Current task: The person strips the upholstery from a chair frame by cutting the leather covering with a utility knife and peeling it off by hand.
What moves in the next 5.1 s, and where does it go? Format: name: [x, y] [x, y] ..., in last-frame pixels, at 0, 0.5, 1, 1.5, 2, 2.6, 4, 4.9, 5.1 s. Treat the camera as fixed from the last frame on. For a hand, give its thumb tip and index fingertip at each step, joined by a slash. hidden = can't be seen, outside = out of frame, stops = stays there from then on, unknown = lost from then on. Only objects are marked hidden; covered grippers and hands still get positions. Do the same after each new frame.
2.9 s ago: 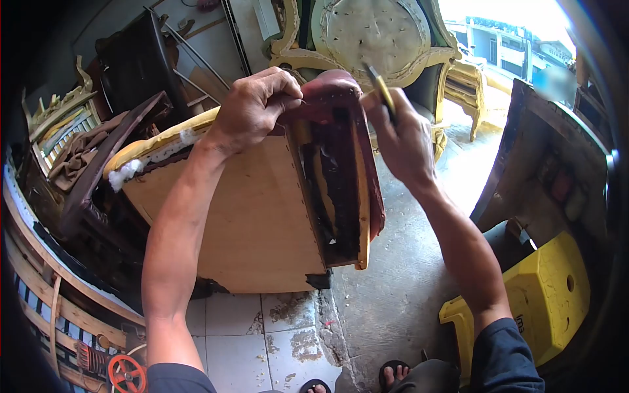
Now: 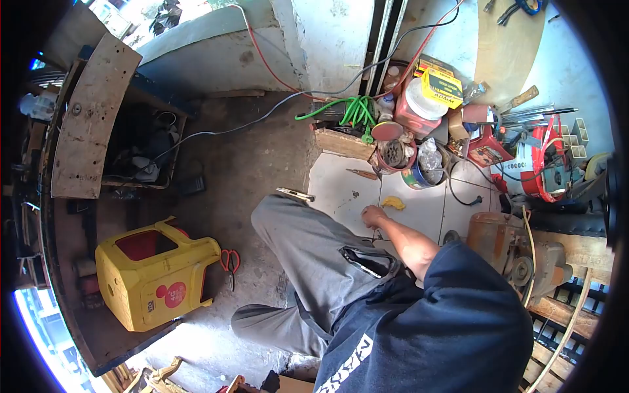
padded wooden chair frame: [280, 386] [280, 386] [280, 386] outside outside outside outside outside outside
brown-handled knife: [364, 174] [340, 184] [320, 193] [164, 352] outside outside outside outside outside

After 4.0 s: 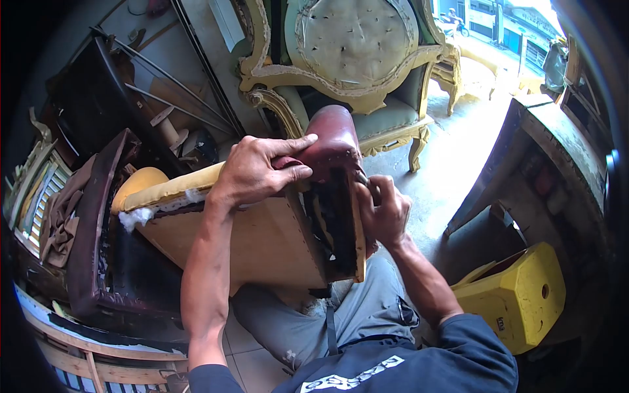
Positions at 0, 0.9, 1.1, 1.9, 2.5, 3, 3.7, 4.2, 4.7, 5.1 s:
padded wooden chair frame: [265, 221] [266, 227] [266, 229] [263, 236] [251, 231] [251, 220] [266, 215] [270, 214] [259, 220] [256, 221]
maroon leather covering: [332, 140] [333, 144] [335, 145] [334, 149] [327, 157] [318, 139] [325, 134] [335, 133] [333, 148] [329, 145]
brown-handled knife: [366, 183] [372, 185] [378, 179] [373, 185] [372, 178] [353, 165] [354, 159] [350, 160] [363, 183] [385, 190]
left hand: [303, 169]/[308, 134] [304, 177]/[310, 140] [302, 182]/[310, 145] [312, 201]/[324, 141] [336, 216]/[325, 208] [327, 176]/[319, 170] [287, 182]/[272, 139] [286, 184]/[271, 141] [281, 220]/[263, 176] [317, 223]/[320, 214]
right hand: [357, 183]/[370, 182] [353, 182]/[373, 181] [359, 186]/[370, 175] [359, 191]/[371, 183] [367, 192]/[374, 174] [347, 163]/[355, 177] [338, 167]/[356, 172] [343, 171]/[352, 169] [320, 212]/[352, 170] [358, 191]/[363, 185]

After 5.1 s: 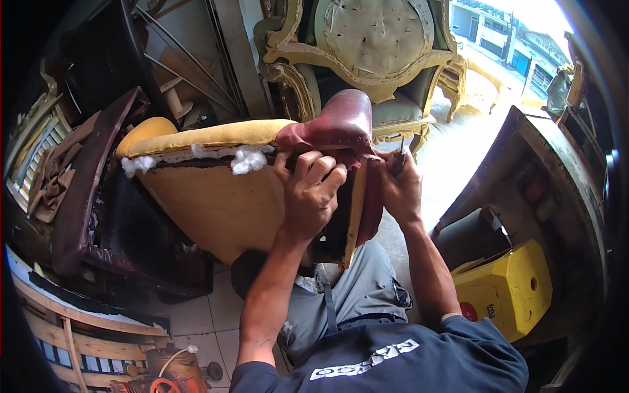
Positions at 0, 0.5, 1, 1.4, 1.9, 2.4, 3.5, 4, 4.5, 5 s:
padded wooden chair frame: [258, 192] [262, 186] [244, 189] [250, 188] [254, 182] [256, 177] [281, 184] [263, 203] [258, 198] [255, 195]
maroon leather covering: [342, 123] [344, 118] [316, 122] [320, 119] [323, 113] [326, 99] [367, 129] [351, 140] [348, 140] [346, 137]
brown-handled knife: [399, 159] [394, 152] [348, 89] [353, 82] [346, 76] [353, 71] [417, 167] [363, 200] [375, 205] [379, 187]
red leather scrap: hidden hidden hidden hidden [330, 179] [295, 266] hidden hidden hidden hidden
left hand: [337, 179]/[343, 169] [346, 159]/[348, 146] [338, 152]/[340, 145] [337, 152]/[339, 146] [327, 181]/[324, 177] [291, 290]/[270, 297] [296, 133]/[310, 109] [285, 152]/[296, 130] [291, 141]/[295, 131] [289, 144]/[294, 132]
right hand: [375, 157]/[379, 153] [374, 156]/[382, 155] [331, 90]/[349, 104] [339, 84]/[352, 92] [340, 78]/[354, 85] [344, 73]/[357, 74] [402, 159]/[399, 167] [354, 213]/[360, 189] [346, 207]/[373, 197] [367, 185]/[374, 187]

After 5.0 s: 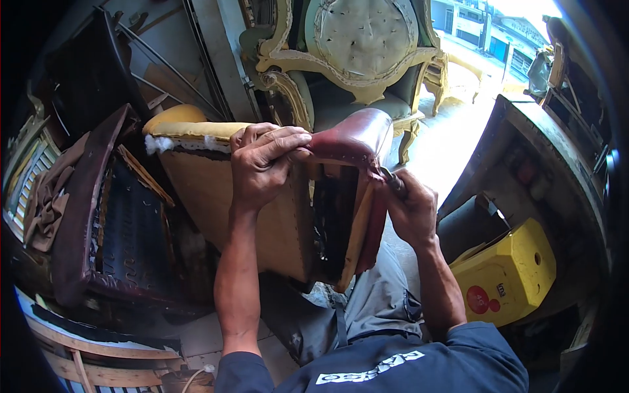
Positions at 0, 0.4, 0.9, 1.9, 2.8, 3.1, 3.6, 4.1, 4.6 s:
padded wooden chair frame: [273, 201] [279, 199] [273, 202] [273, 195] [263, 210] [256, 204] [260, 205] [250, 207] [248, 208]
maroon leather covering: [359, 138] [364, 134] [358, 136] [354, 132] [351, 140] [345, 141] [348, 136] [342, 140] [340, 141]
brown-handled knife: [393, 182] [373, 193] [379, 186] [374, 180] [379, 196] [371, 184] [380, 171] [381, 165] [376, 178]
right hand: [381, 181]/[389, 182] [365, 196]/[378, 188] [369, 188]/[381, 181] [363, 171]/[377, 173] [361, 191]/[379, 192] [361, 181]/[376, 186] [365, 174]/[383, 171] [369, 172]/[381, 162] [367, 177]/[384, 179]

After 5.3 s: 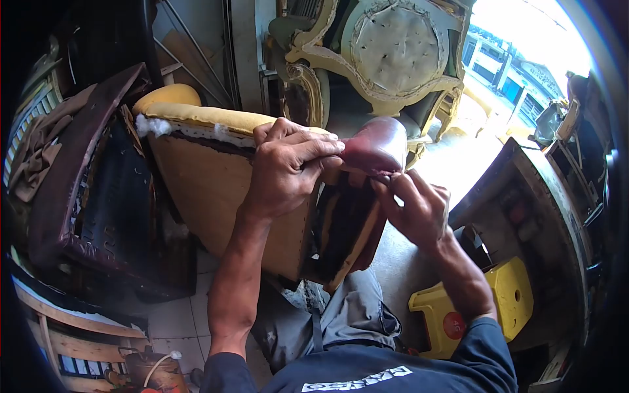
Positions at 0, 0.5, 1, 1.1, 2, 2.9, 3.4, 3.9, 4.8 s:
padded wooden chair frame: [265, 192] [266, 194] [248, 198] [248, 197] [256, 200] [277, 186] [285, 177] [286, 178] [268, 186]
maroon leather covering: [375, 147] [380, 148] [364, 152] [365, 150] [355, 149] [384, 147] [389, 140] [389, 138] [380, 139]
brown-handled knife: [391, 185] [337, 201] [372, 191] [371, 187] [369, 162] [409, 198] [390, 210] [395, 200] [395, 204]
left hand: [335, 155]/[339, 140] [338, 161]/[341, 148] [315, 156]/[325, 147] [317, 155]/[326, 144] [326, 143]/[324, 133] [363, 175]/[384, 147] [365, 158]/[380, 137] [369, 154]/[381, 134] [373, 154]/[376, 139]
right hand: [382, 176]/[394, 180] [353, 206]/[360, 200] [368, 194]/[381, 194] [366, 188]/[380, 193] [364, 169]/[374, 158] [388, 207]/[401, 188] [377, 205]/[396, 199] [381, 191]/[395, 191] [387, 190]/[395, 203]

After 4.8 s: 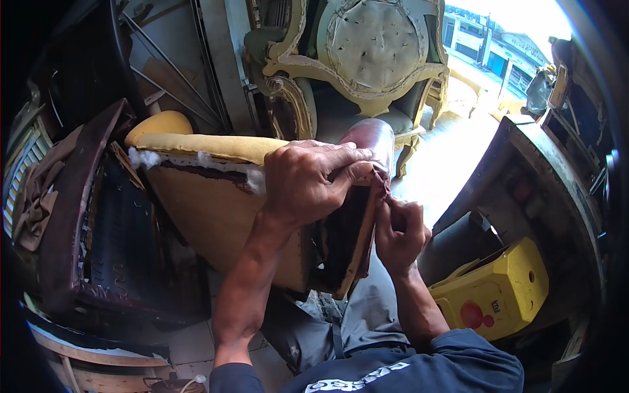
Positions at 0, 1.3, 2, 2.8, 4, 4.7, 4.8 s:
padded wooden chair frame: [260, 214] [278, 227] [292, 219] [308, 204] [297, 221] [308, 283] [302, 288]
maroon leather covering: [369, 147] [382, 153] [390, 147] [371, 142] [361, 156] [389, 234] [389, 244]
brown-handled knife: [394, 211] [411, 198] [418, 155] [365, 111] [408, 113] hidden hidden
left hand: [363, 164]/[364, 149] [370, 179]/[377, 163] [401, 150]/[374, 120] [382, 154]/[359, 144] [292, 183]/[259, 212] [318, 323]/[288, 296] [309, 338]/[288, 304]
right hand: [384, 198]/[394, 210] [386, 195]/[394, 192] [402, 149]/[397, 157] [364, 122]/[369, 122] [390, 106]/[387, 112] [447, 184]/[424, 176] [447, 190]/[424, 183]

